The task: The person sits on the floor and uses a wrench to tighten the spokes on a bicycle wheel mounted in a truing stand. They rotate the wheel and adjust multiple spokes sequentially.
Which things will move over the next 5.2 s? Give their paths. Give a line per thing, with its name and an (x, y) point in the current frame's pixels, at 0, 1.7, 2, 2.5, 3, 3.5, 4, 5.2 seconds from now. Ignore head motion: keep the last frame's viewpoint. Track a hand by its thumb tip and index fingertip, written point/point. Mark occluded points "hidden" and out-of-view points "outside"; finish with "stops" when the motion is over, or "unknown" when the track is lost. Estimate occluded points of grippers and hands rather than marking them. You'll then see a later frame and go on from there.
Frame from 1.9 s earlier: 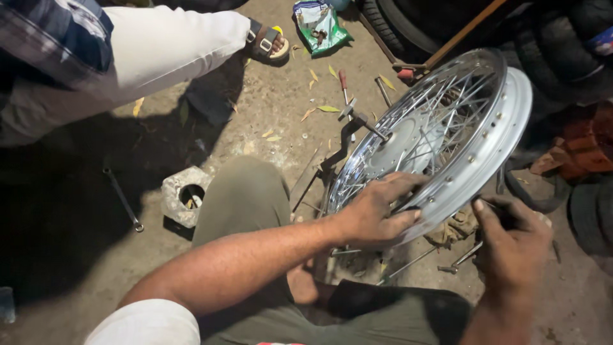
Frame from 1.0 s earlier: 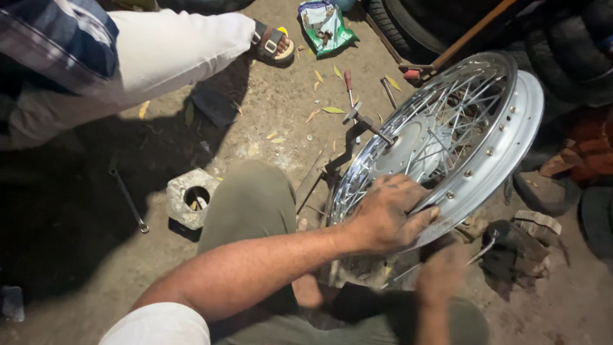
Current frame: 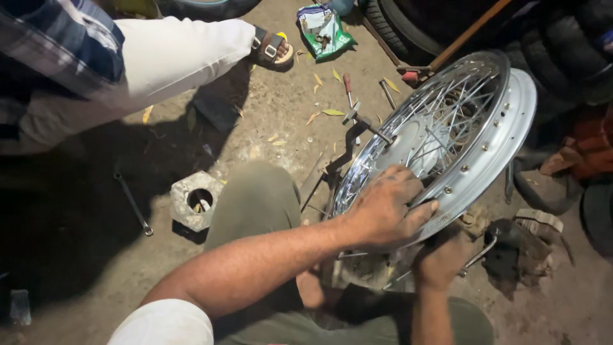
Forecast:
chrome spoked wheel: (436, 149) (434, 149) (437, 150) (440, 147) (424, 161) (404, 182) (394, 178) (439, 178)
small dark spoke wrench: hidden hidden (448, 220) hidden hidden hidden (352, 237) hidden
left hand: (431, 209)/(416, 199) (339, 227)/(339, 221) (353, 198)/(349, 183) (357, 196)/(356, 186) (337, 234)/(341, 234) (340, 245)/(343, 232) (338, 245)/(335, 232) (391, 241)/(402, 209)
right hand: (431, 223)/(436, 215) (439, 254)/(434, 248) (437, 224)/(440, 211) (350, 229)/(346, 217) (352, 236)/(348, 223) (352, 242)/(347, 230) (347, 240)/(350, 239) (363, 245)/(365, 230)

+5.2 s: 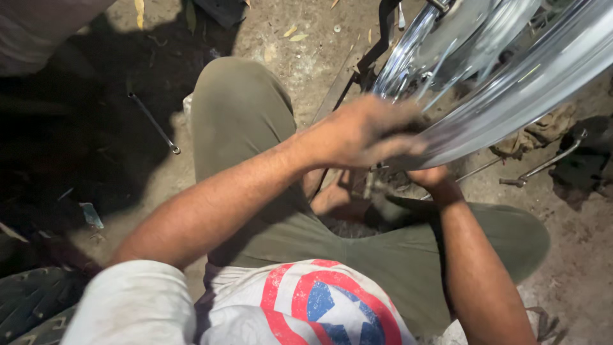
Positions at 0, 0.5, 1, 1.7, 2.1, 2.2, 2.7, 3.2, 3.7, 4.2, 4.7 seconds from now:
chrome spoked wheel: (498, 53) (510, 54) (435, 67) (454, 32) (484, 14) (488, 16) (531, 10) (534, 6) outside outside outside
small dark spoke wrench: hidden hidden (404, 132) (412, 120) (500, 82) (501, 78) (538, 96) (508, 100) (610, 57) (553, 83) (511, 101)
left hand: (416, 149)/(435, 106) (423, 149)/(430, 122) (374, 153)/(382, 120) (398, 111)/(395, 105) (446, 69)/(447, 42) (445, 71)/(450, 44) (474, 82)/(474, 65) (481, 80)/(484, 53) (511, 64)/(514, 33) (514, 52)/(516, 29) (504, 64)/(467, 65)
right hand: (393, 152)/(396, 135) (404, 155)/(405, 143) (405, 142)/(414, 131) (420, 133)/(425, 120) (486, 100)/(497, 81) (481, 88)/(490, 68) (514, 102)/(518, 91) (502, 116)/(495, 102) (572, 74)/(599, 43) (454, 110)/(471, 87) (494, 106)/(487, 95)

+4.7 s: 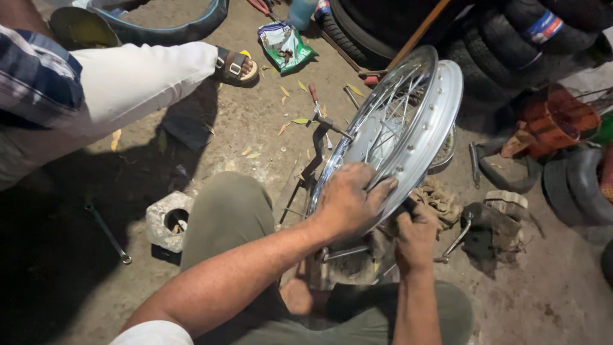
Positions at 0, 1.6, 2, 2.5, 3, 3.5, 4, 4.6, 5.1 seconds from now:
small dark spoke wrench: (407, 206) hidden (419, 205) (392, 233) (396, 225) (399, 217) (403, 209) (428, 194) (435, 176)
left hand: (391, 186)/(372, 187) (386, 198)/(382, 177) (392, 191)/(391, 171) (393, 190)/(397, 175) (387, 188)/(390, 175) (386, 189)/(386, 174) (386, 191)/(383, 166) (388, 188)/(378, 167) (389, 184)/(378, 175)
right hand: (398, 209)/(392, 203) (426, 150)/(418, 142) (439, 188)/(428, 193) (402, 225)/(394, 226) (397, 225)/(394, 214) (433, 153)/(422, 153) (406, 212)/(402, 207) (415, 195)/(420, 184) (406, 162)/(408, 145)

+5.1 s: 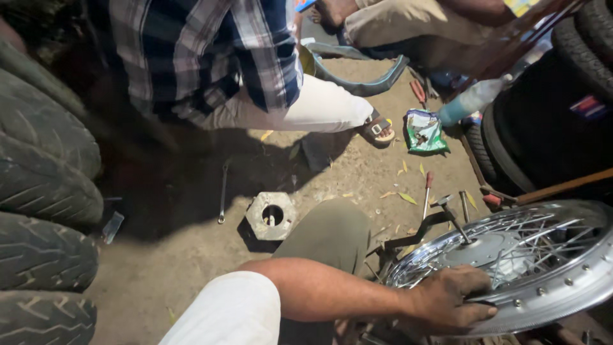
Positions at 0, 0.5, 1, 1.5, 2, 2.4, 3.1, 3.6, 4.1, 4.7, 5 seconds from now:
chrome spoked wheel: (508, 268) (507, 269) (514, 269) (515, 268) (512, 268) (512, 270) (517, 272) (522, 270) (517, 273) stops
small dark spoke wrench: (542, 341) (554, 330) (556, 335) (538, 342) outside outside hidden hidden outside outside outside
left hand: (492, 314)/(482, 298) (481, 312)/(477, 296) (482, 314)/(474, 297) (476, 314)/(471, 298) (481, 314)/(476, 296) (481, 315)/(480, 291) (486, 317)/(484, 300) (478, 315)/(478, 302) (484, 316)/(480, 300) (487, 317)/(487, 297) (482, 319)/(479, 303)
right hand: (511, 305)/(521, 289) (527, 324)/(536, 306) (586, 331)/(563, 324) (611, 322)/(589, 294) outside/(537, 344) (509, 339)/(517, 338) outside/(490, 312) outside (531, 340)/(563, 343) outside outside

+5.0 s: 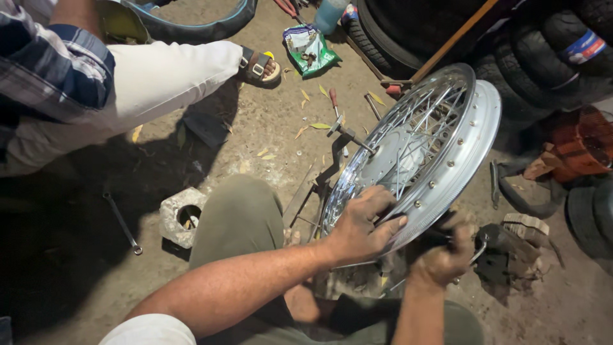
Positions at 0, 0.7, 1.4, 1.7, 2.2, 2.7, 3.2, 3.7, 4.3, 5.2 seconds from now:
small dark spoke wrench: (436, 235) hidden hidden (433, 237) (465, 224) (472, 224) (464, 228) (477, 226) hidden hidden
right hand: (465, 228)/(458, 218) (453, 176)/(494, 171) (416, 228)/(404, 212) (490, 240)/(453, 199) (456, 212)/(460, 209) (462, 218)/(475, 217) (440, 225)/(461, 223) (454, 219)/(463, 212) (373, 235)/(378, 223) (410, 233)/(411, 220)

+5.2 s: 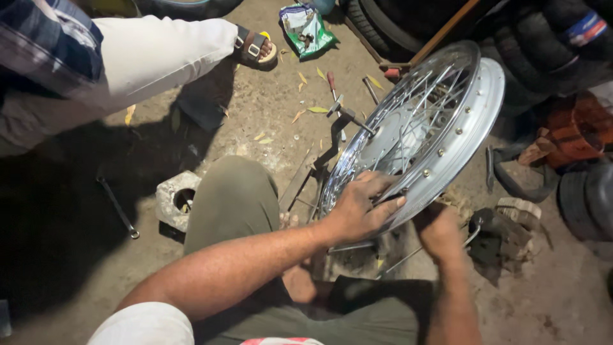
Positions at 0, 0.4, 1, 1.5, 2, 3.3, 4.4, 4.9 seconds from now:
chrome spoked wheel: (414, 142) (414, 138) (416, 141) (413, 141) (416, 139) (392, 175) (371, 178) (371, 180)
small dark spoke wrench: hidden (424, 216) (436, 209) (435, 208) hidden (436, 238) (346, 231) (348, 232)
left hand: (401, 202)/(399, 183) (402, 197)/(394, 188) (404, 201)/(398, 189) (404, 203)/(397, 184) (405, 202)/(398, 189) (318, 213)/(331, 195) (324, 241)/(339, 216) (335, 239)/(344, 223)
right hand: (405, 213)/(407, 200) (405, 214)/(407, 205) (422, 221)/(428, 206) (420, 218)/(422, 206) (379, 210)/(390, 198) (430, 241)/(426, 232) (346, 236)/(348, 233) (347, 235)/(347, 231)

